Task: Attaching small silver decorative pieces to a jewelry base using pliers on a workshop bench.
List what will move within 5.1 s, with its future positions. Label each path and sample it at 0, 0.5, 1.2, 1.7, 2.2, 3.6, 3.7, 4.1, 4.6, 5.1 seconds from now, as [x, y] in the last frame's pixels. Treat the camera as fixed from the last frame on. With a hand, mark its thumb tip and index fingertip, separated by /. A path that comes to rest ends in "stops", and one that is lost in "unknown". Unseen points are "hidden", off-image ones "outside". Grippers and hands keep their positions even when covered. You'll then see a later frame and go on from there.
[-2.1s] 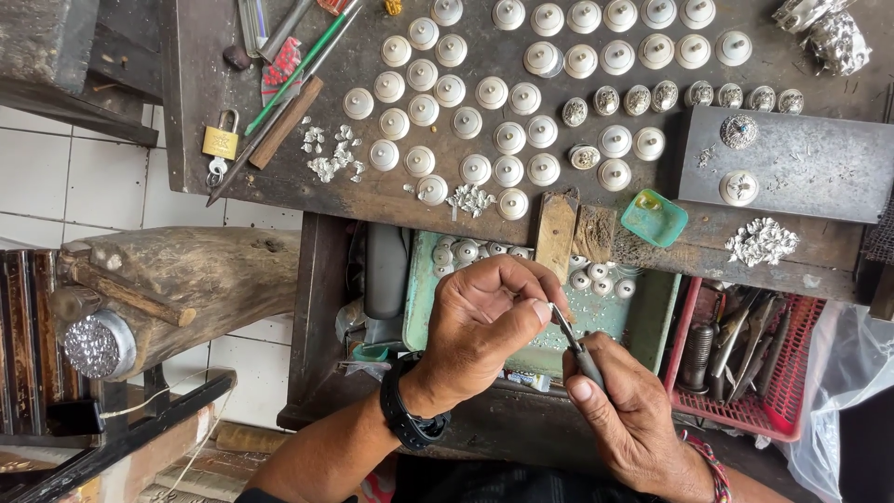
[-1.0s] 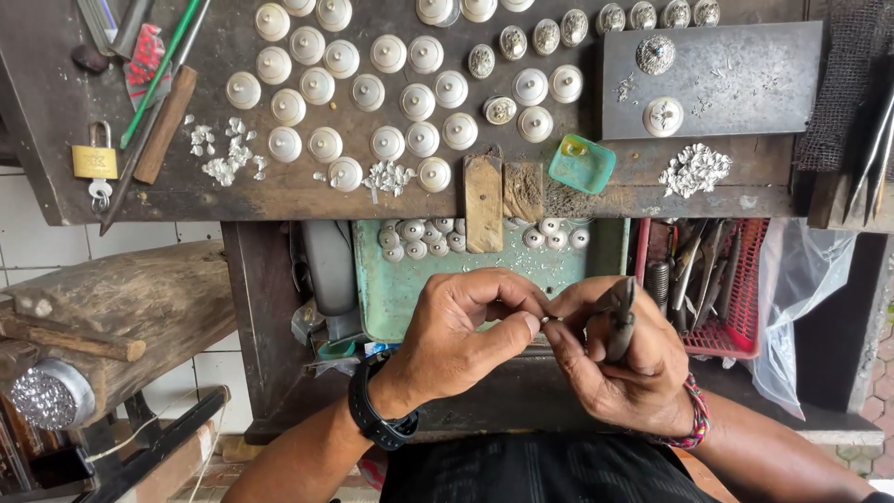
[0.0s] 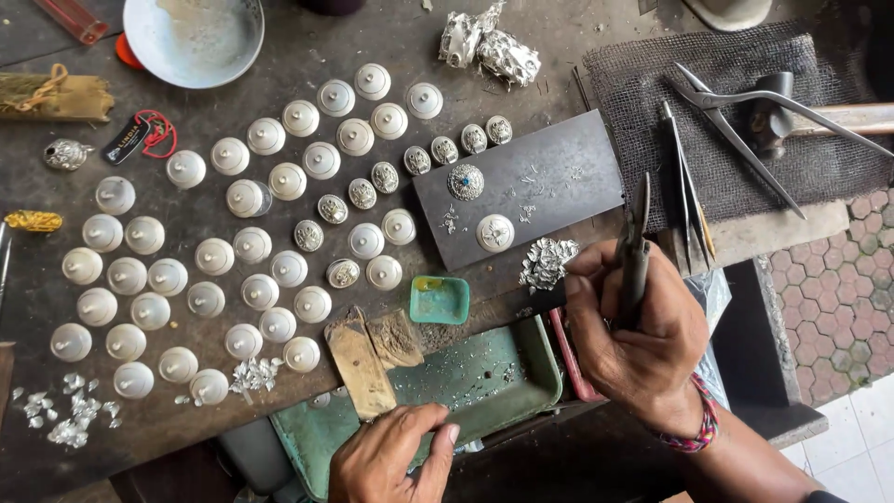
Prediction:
small grey cutting pliers: [636, 254] [646, 259] hidden hidden [516, 468] [442, 459] [423, 479] [402, 499] [406, 490] [404, 491]
left hand: [447, 418]/[444, 415] [431, 449]/[430, 439] [210, 434]/[207, 422] [231, 445]/[230, 456] outside/[398, 499] outside outside outside outside outside

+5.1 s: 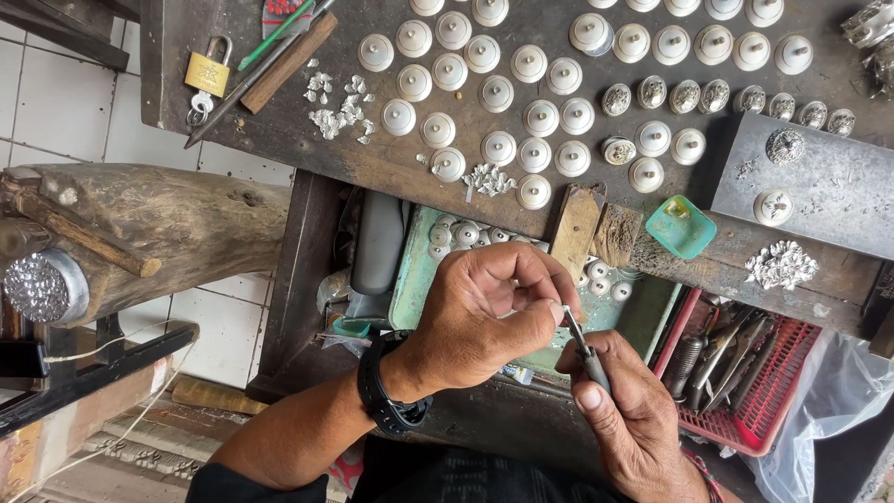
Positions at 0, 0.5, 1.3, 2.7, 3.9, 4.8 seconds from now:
small grey cutting pliers: [587, 355] [588, 355] [665, 366] [609, 349] [587, 353] [699, 382]
tiny silver decorative piece: [564, 307] [564, 308] hidden [576, 319] [562, 307] [623, 366]
left hand: [552, 314]/[548, 317] [555, 312]/[548, 318] [592, 355]/[588, 355] [561, 316]/[559, 321] [550, 306]/[546, 314] [620, 364]/[612, 363]
right hand: [587, 389]/[573, 397] [585, 384]/[566, 382] [636, 381]/[653, 393] [606, 382]/[590, 389] [584, 381]/[575, 391] [632, 373]/[674, 399]

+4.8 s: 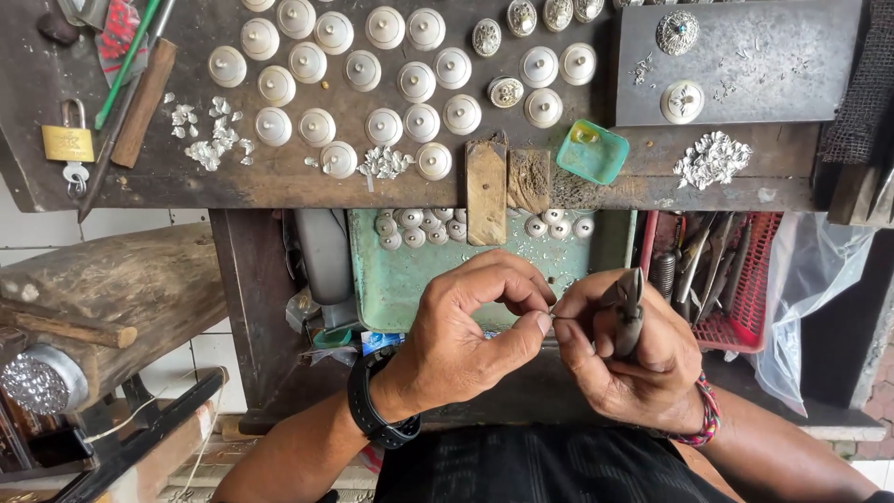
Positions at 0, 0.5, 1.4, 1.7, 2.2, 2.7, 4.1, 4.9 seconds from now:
small grey cutting pliers: [629, 313] [619, 299] [516, 315] [514, 313] [519, 313] [622, 333] [525, 320] [526, 317]
tiny silver decorative piece: [550, 317] [543, 314] [466, 277] [464, 275] [466, 273] [530, 308] [472, 282] [472, 279]
left hand: [544, 317]/[536, 318] [532, 315]/[526, 316] [460, 279]/[456, 291] [461, 280]/[454, 292] [463, 276]/[453, 287] [523, 309]/[518, 316] [462, 282]/[459, 294] [467, 279]/[458, 291]
right hand: [564, 322]/[607, 337] [556, 316]/[604, 348] [519, 352]/[521, 370] [517, 351]/[522, 370] [517, 346]/[511, 342] [556, 336]/[597, 355] [525, 357]/[518, 362] [525, 352]/[522, 350]

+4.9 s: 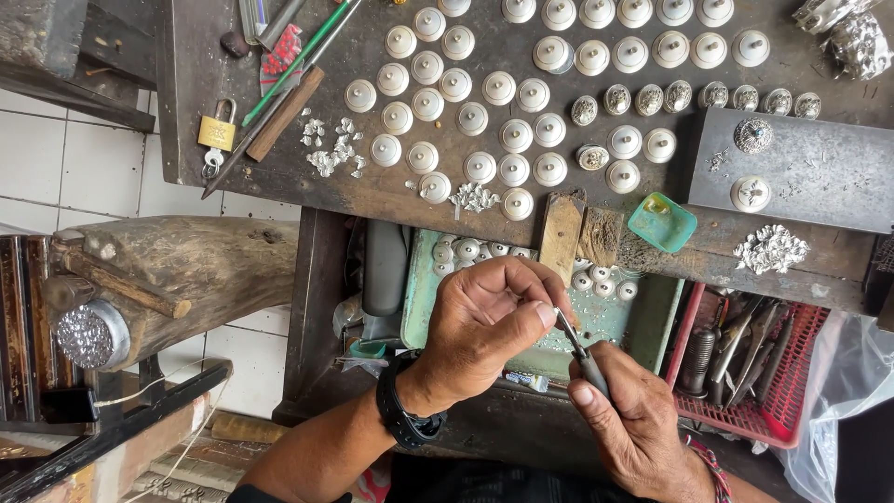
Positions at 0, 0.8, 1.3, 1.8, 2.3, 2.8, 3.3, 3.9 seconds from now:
small grey cutting pliers: [584, 358] [669, 397] [813, 313] [782, 274] [767, 285] [814, 303] [711, 324] [706, 316]
left hand: [552, 309]/[541, 318] [635, 354]/[622, 366] [640, 351]/[633, 350] [635, 342]/[630, 332] [636, 337]/[633, 332] [637, 340]/[632, 345] [522, 247]/[524, 239] [491, 217]/[516, 203]
right hand: [582, 389]/[572, 389] [682, 399]/[680, 401] [760, 312]/[788, 352] [784, 271]/[789, 298] [762, 290]/[778, 320] [787, 289]/[781, 294] [686, 302]/[695, 349] [671, 299]/[697, 339]

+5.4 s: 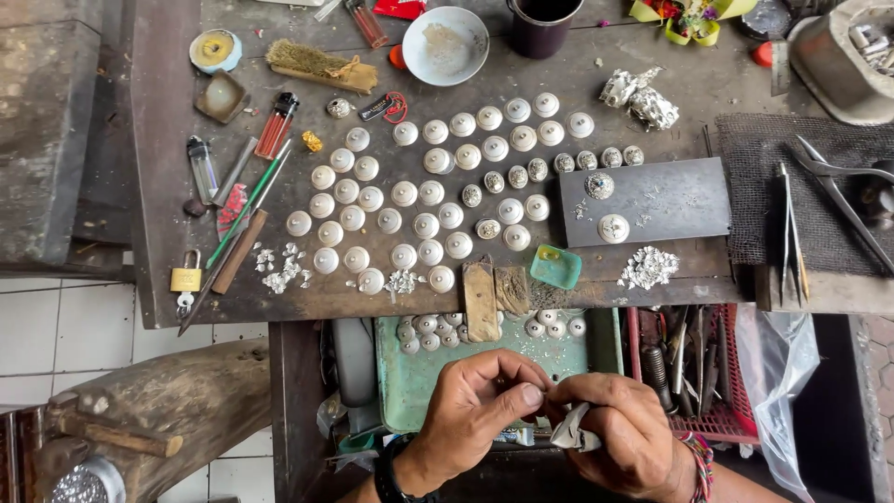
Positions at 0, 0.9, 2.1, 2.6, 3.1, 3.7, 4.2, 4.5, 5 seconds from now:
small grey cutting pliers: [574, 429] [582, 394] [525, 377] [501, 390] [501, 388] [502, 388] [532, 383] [560, 361] [556, 404]
left hand: [537, 391]/[545, 392] [537, 380]/[546, 373] [458, 365]/[453, 371] [446, 359]/[441, 364] [446, 357]/[441, 364] [449, 355]/[444, 364] [473, 371]/[467, 371] [509, 390]/[506, 394] [521, 386]/[524, 393]
right hand: [567, 423]/[590, 425] [555, 387]/[593, 409] [527, 407]/[534, 425] [501, 418]/[491, 415] [499, 411]/[498, 418] [499, 412]/[503, 421] [520, 406]/[523, 402] [533, 375]/[565, 393] [542, 399]/[568, 408]

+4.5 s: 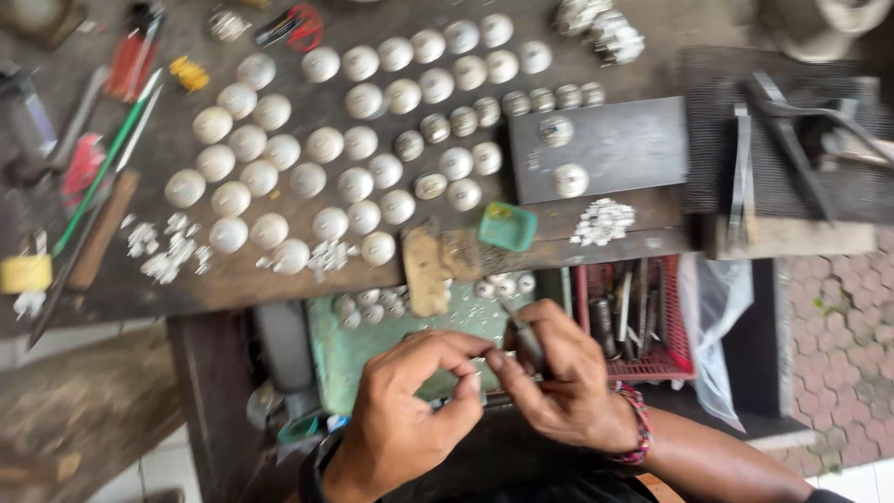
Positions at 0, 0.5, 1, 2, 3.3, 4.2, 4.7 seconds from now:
small grey cutting pliers: [524, 335] [523, 386] [493, 358] [458, 367] [547, 367] [487, 356] [459, 374]
tiny silver decorative piece: [429, 350] [429, 351] [430, 351] [396, 344] [487, 368] [433, 360] [400, 351]
left hand: [470, 375]/[467, 382] [482, 366]/[485, 373] [422, 351]/[424, 356] [391, 345]/[387, 351] [479, 369]/[475, 374] [428, 364]/[421, 373] [399, 355]/[390, 366]
right hand: [495, 355]/[531, 370] [508, 383]/[536, 389] [484, 392]/[491, 392] [460, 397]/[456, 398] [499, 374]/[526, 373] [484, 392]/[498, 406] [464, 407]/[463, 419]

